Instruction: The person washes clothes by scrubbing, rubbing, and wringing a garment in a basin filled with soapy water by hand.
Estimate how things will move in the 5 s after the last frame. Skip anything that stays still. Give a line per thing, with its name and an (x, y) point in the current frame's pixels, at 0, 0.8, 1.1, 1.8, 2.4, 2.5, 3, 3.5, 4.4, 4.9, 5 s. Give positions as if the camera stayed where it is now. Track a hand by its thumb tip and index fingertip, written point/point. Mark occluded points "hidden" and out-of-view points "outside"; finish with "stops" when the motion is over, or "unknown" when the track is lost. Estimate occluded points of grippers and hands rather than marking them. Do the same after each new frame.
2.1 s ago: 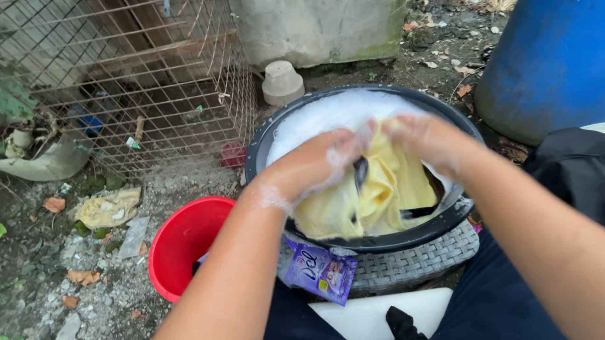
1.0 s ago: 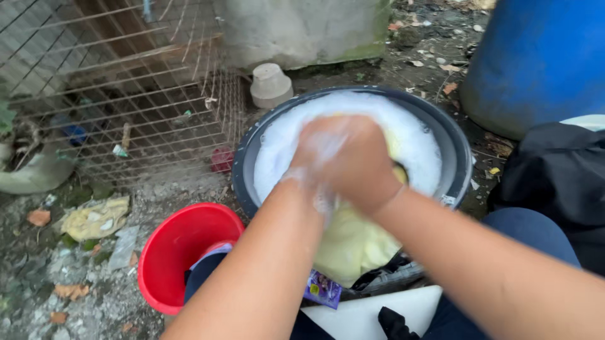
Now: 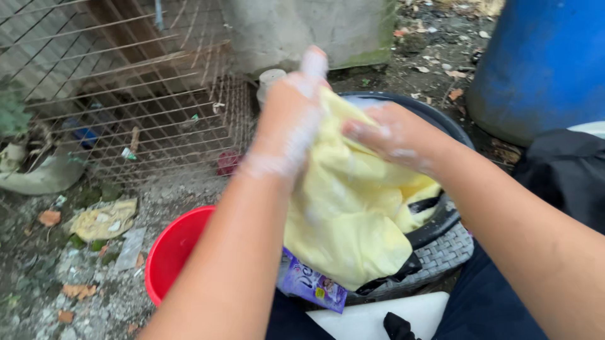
pale yellow garment with black trim: (350, 198) (352, 234) (367, 207) (354, 191) (361, 231) (362, 219) (361, 192) (345, 184) (351, 191) (332, 175) (337, 180)
left hand: (324, 59)/(332, 106) (311, 118)/(348, 124) (347, 118)/(382, 132) (369, 120)/(363, 130) (328, 99)/(368, 112) (333, 113)/(368, 125) (328, 122)/(356, 136) (273, 102)/(296, 103) (339, 112)/(347, 137) (254, 68)/(274, 71) (247, 101)/(297, 99)
right hand: (351, 133)/(342, 137) (332, 109)/(342, 127) (344, 87)/(353, 109) (361, 98)/(351, 109) (310, 137)/(314, 140) (325, 111)/(329, 122) (370, 129)/(381, 130) (376, 118)/(359, 126) (374, 89)/(387, 107) (354, 147)/(360, 153) (396, 103)/(368, 111)

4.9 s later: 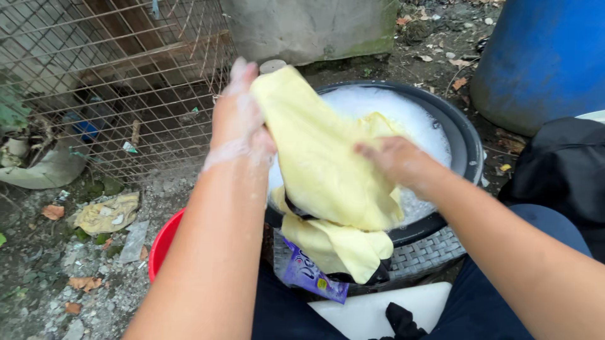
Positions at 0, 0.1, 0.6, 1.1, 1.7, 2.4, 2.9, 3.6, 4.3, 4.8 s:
pale yellow garment with black trim: (333, 170) (337, 175) (342, 170) (361, 194) (353, 196) (353, 196) (361, 194) stops
left hand: (252, 62)/(272, 65) (246, 96)/(296, 93) (286, 104)/(267, 91) (348, 144)/(362, 148) (344, 164)/(333, 158) (347, 169)/(341, 161) (350, 172)/(348, 167) (344, 170)/(338, 164) (347, 167)/(343, 157) (351, 171)/(349, 163)
right hand: (354, 142)/(360, 147) (397, 96)/(368, 104) (388, 89)/(377, 85) (380, 129)/(369, 130) (361, 157)/(362, 147) (355, 160)/(358, 156) (371, 144)/(372, 144) (571, 105)/(582, 93) (365, 160)/(362, 153) (361, 164)/(363, 156)

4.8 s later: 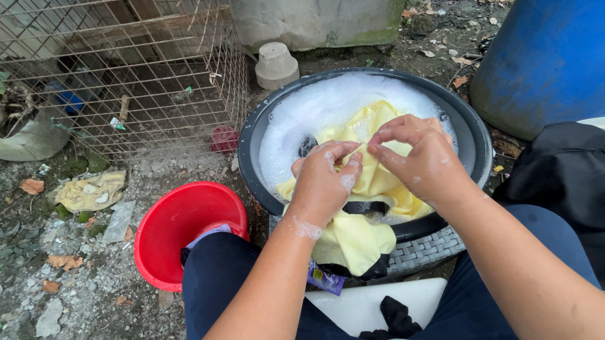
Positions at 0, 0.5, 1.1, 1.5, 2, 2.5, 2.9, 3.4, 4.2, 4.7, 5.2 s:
pale yellow garment with black trim: (369, 184) (368, 186) (368, 187) (365, 191) (372, 186) (366, 182) (370, 217) (378, 183) (364, 190) (362, 226) (385, 184)
left hand: (361, 159)/(359, 151) (365, 168)/(357, 156) (363, 168)/(354, 157) (369, 174)/(360, 163) (372, 173)/(361, 163) (354, 142)/(355, 165) (367, 113)/(390, 127) (362, 121)/(386, 126) (335, 120)/(370, 125) (363, 128)/(382, 130) (360, 112)/(382, 134)
right hand: (371, 152)/(373, 145) (379, 154)/(379, 152) (376, 160)/(374, 153) (375, 162)/(378, 156) (412, 130)/(413, 128) (381, 105)/(372, 140) (352, 118)/(358, 131) (367, 105)/(365, 123) (332, 129)/(342, 139) (331, 139)/(344, 146) (395, 89)/(402, 116)

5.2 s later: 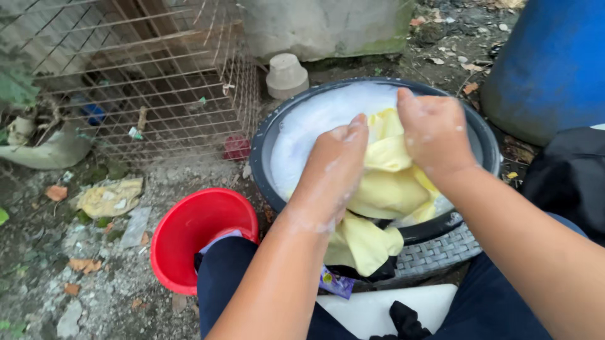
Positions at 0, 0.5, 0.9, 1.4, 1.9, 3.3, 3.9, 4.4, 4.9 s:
left hand: (355, 119)/(378, 139) (377, 127)/(375, 149) (358, 126)/(366, 138) (368, 147)/(364, 136) (373, 149)/(367, 146) (365, 136)/(370, 128) (372, 149)/(385, 128) (366, 143)/(375, 133) (358, 142)/(367, 135)
right hand: (390, 95)/(398, 121) (404, 50)/(417, 101) (393, 121)/(387, 114) (386, 123)/(383, 116) (422, 87)/(412, 91) (383, 126)/(387, 117) (373, 138)/(381, 128) (387, 129)/(389, 122) (416, 101)/(404, 111)

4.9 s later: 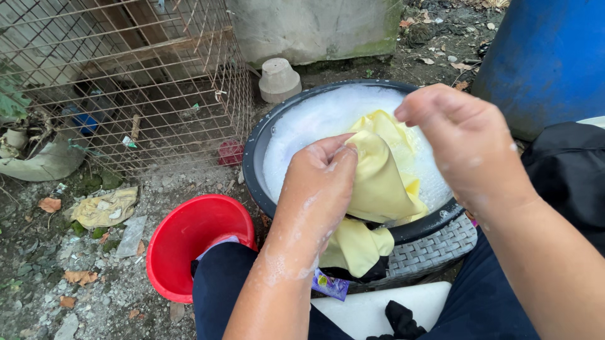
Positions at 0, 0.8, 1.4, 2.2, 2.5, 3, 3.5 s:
pale yellow garment with black trim: (378, 184) (382, 188) (382, 192) (372, 204) (360, 190) (372, 185) (362, 178)
left hand: (354, 146)/(362, 139) (366, 154)/(366, 154) (381, 154)/(378, 155) (349, 156)/(367, 159) (316, 139)/(344, 145) (362, 126)/(344, 160) (367, 112)/(371, 118)
right hand: (409, 106)/(399, 115) (402, 139)/(406, 131) (396, 126)/(401, 128) (338, 120)/(345, 148) (369, 133)/(372, 136) (403, 70)/(409, 85) (392, 92)/(372, 111)

